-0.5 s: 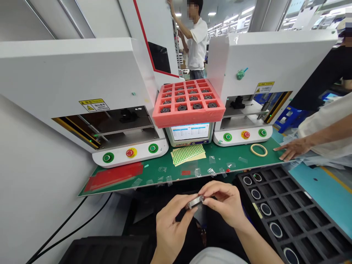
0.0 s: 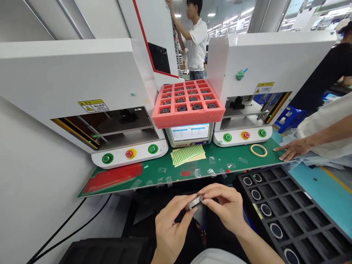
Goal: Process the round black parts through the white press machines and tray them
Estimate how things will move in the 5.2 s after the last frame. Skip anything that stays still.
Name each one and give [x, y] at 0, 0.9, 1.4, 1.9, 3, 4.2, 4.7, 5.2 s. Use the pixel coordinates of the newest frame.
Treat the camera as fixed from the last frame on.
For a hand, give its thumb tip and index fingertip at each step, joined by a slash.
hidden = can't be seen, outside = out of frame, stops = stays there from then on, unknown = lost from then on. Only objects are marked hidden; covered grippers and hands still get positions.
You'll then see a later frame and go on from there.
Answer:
round black part with silver rim: [195, 202] [173, 196] [175, 179] [177, 166] hidden hidden hidden hidden
left hand: [193, 207]/[197, 198] [176, 198]/[174, 193] unknown
right hand: [201, 199]/[202, 197] [228, 167]/[227, 168] [226, 171]/[226, 177] [212, 196]/[216, 184] [213, 191]/[217, 182] unknown

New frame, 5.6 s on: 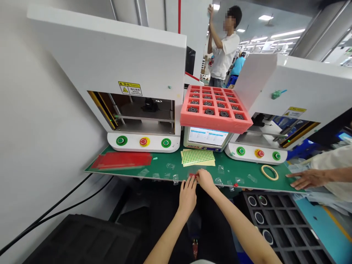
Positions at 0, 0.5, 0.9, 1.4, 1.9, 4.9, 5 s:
round black part with silver rim: hidden hidden hidden hidden hidden [178, 176] [188, 184]
small red tape piece: hidden hidden hidden hidden hidden [182, 176] [193, 184]
left hand: [194, 191]/[198, 179] [193, 192]/[197, 179] [193, 192]/[197, 179] [193, 193]/[198, 179] [193, 193]/[197, 178] [180, 174]/[180, 176] [191, 181]/[191, 183]
right hand: [194, 176]/[196, 175] [195, 177]/[198, 175] [196, 175]/[198, 173] [195, 176]/[197, 175] [194, 175]/[197, 172] [210, 202]/[210, 201] [207, 206]/[209, 213]

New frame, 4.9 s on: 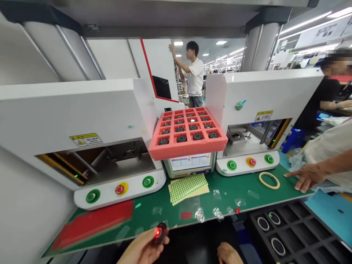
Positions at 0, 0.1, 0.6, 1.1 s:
round black part with silver rim: [160, 234] [169, 248] outside outside
small red tape piece: [166, 230] [176, 246] hidden hidden
left hand: [162, 229]/[164, 230] [170, 245]/[175, 243] outside outside
right hand: [214, 250]/[214, 246] [211, 258]/outside outside outside

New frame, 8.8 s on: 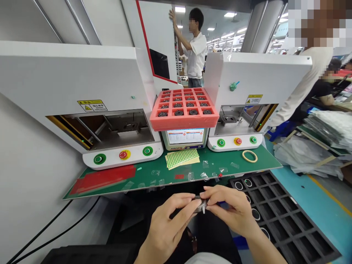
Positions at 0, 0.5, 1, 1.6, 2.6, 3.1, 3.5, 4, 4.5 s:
round black part with silver rim: [200, 203] [200, 202] [199, 196] [184, 180] [178, 85] hidden hidden hidden hidden
small red tape piece: hidden hidden [207, 200] hidden hidden hidden hidden [164, 188] hidden
left hand: [188, 209]/[200, 202] [190, 208]/[200, 200] [187, 202]/[196, 194] [181, 186]/[186, 175] [178, 79]/[179, 83] unknown
right hand: [207, 206]/[207, 208] [208, 203]/[206, 202] [213, 201]/[208, 204] [177, 216]/[182, 218] unknown

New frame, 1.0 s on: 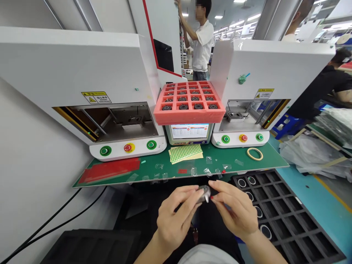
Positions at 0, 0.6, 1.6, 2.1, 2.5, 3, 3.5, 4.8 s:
round black part with silver rim: [203, 194] [188, 176] [183, 77] hidden hidden hidden hidden hidden
small red tape piece: [212, 198] hidden hidden hidden hidden [167, 184] hidden hidden
left hand: [191, 198]/[200, 191] [184, 182]/[190, 172] [184, 71]/[184, 75] unknown
right hand: [218, 199]/[213, 202] [181, 212]/[185, 213] unknown

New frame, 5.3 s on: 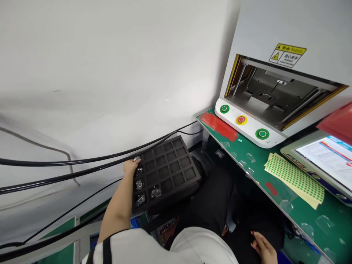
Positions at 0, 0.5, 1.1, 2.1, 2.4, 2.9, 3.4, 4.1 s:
round black part with silver rim: [137, 160] [150, 156] [309, 251] outside outside outside outside outside
small red tape piece: hidden [148, 166] hidden hidden hidden outside outside outside
left hand: [140, 159]/[136, 158] [157, 152]/[155, 153] [300, 247]/[318, 249] outside outside outside [316, 263]/outside outside
right hand: [255, 235]/[254, 233] [256, 236]/[253, 234] outside outside outside outside outside unknown

